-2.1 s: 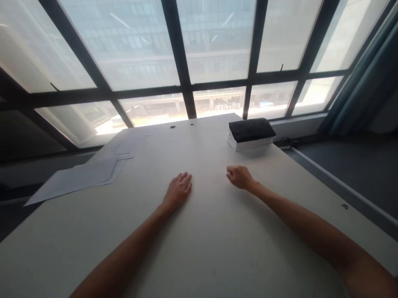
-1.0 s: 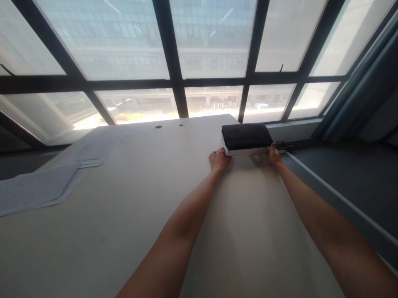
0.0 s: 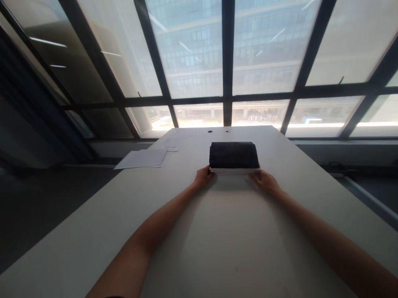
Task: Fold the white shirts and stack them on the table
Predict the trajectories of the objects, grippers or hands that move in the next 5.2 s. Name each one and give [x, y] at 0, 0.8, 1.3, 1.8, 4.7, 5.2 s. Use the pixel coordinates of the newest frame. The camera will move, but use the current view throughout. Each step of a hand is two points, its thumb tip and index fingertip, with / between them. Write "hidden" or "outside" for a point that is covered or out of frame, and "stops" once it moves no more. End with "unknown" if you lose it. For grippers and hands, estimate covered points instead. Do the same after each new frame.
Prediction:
dark folded garment: [234, 155] [159, 180] [135, 180] [141, 179] [111, 188] hidden
pile of white shirts: [234, 171] [163, 199] [143, 197] [159, 186] [159, 167] [169, 154]
right hand: [253, 175]/[254, 172] [194, 213]/[192, 192] [169, 208]/[166, 190] [173, 202]/[166, 192] [169, 110]/[168, 116] [172, 93]/[172, 102]

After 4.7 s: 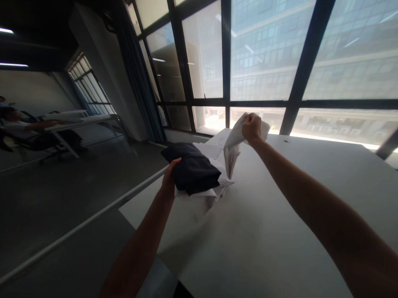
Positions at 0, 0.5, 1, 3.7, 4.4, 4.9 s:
pile of white shirts: [227, 161] [236, 152] [221, 173] [229, 171] [252, 183] [251, 183]
right hand: [246, 112]/[242, 118] [255, 97]/[250, 105] [215, 178]/[216, 160] [225, 184]/[221, 177] [260, 193]/[255, 188] [259, 195]/[255, 191]

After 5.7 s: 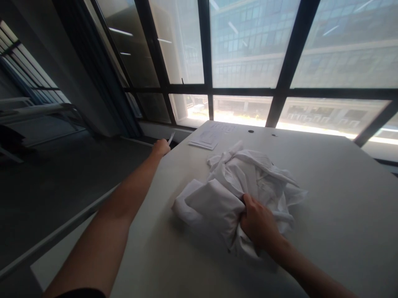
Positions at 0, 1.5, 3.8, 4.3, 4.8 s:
pile of white shirts: [238, 197] [237, 197] [187, 206] [178, 197] [170, 198]
white paper sheets: [170, 140] [208, 134] stops
left hand: [177, 142]/[174, 142] [197, 154]/[196, 149] [168, 193]/[163, 174] [145, 229]/[140, 201] [131, 217]/[135, 197]
right hand: [248, 214]/[242, 207] [248, 216]/[242, 209] [207, 191]/[209, 167] [201, 199]/[205, 179] [209, 210]/[207, 194]

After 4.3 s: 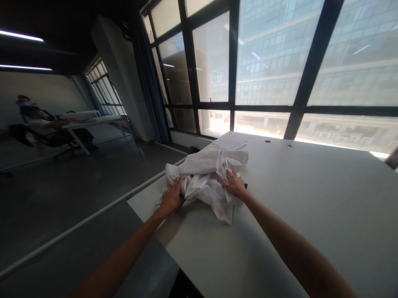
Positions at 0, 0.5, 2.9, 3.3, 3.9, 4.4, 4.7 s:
pile of white shirts: [205, 182] [201, 181] [187, 179] [187, 179] [191, 188] [187, 184] [185, 183]
left hand: [184, 197]/[183, 178] [179, 184]/[181, 173] [233, 153]/[226, 150] [238, 148]/[233, 145] [224, 182]/[222, 169] [215, 182]/[210, 168] [209, 171]/[204, 159]
right hand: [223, 183]/[227, 170] [229, 190]/[228, 180] unknown

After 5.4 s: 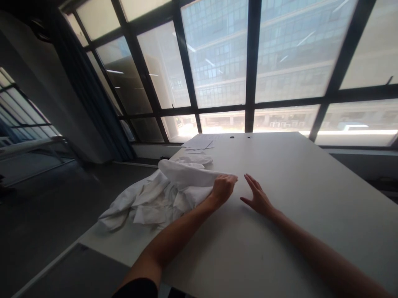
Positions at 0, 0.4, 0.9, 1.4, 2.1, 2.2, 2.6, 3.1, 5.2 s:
white shirt: [196, 175] [231, 185] [263, 179] [261, 181] [262, 184] [262, 184] [259, 183] [260, 182] [276, 186]
left hand: [235, 180]/[236, 182] [269, 202]/[278, 195] [249, 187]/[253, 179] [252, 193]/[255, 194] [254, 197]/[253, 183] [254, 195]/[254, 184] [250, 187]/[251, 182] [247, 182]/[247, 179] [244, 178]/[237, 165]
right hand: [243, 196]/[246, 176] [264, 192]/[260, 190] [294, 190]/[289, 186] [289, 197]/[281, 191] [310, 190]/[298, 181] [295, 192]/[284, 188] [278, 211]/[271, 188] [289, 196]/[278, 189] [316, 182]/[307, 182]

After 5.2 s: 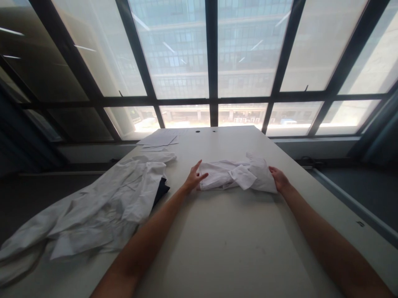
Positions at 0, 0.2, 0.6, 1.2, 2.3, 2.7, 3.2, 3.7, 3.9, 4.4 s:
white shirt: [236, 175] [237, 175] [234, 173] [232, 170] [237, 172] [239, 175] [243, 182] [241, 184] [235, 188] [228, 192]
left hand: [208, 173]/[201, 160] [212, 179]/[211, 171] [201, 167]/[203, 162] [213, 178]/[212, 166] [214, 185]/[216, 186] [219, 194]/[219, 197] [225, 193]/[228, 180] [221, 195]/[224, 182] [217, 200]/[222, 188] [202, 168]/[205, 166]
right hand: [265, 167]/[259, 168] [267, 169]/[264, 162] [271, 164]/[264, 162] [250, 176]/[251, 166] [265, 170]/[265, 175] [277, 178]/[283, 187] [276, 183]/[273, 179] [267, 170]/[264, 167] [259, 161]/[257, 161] [250, 160]/[249, 156]

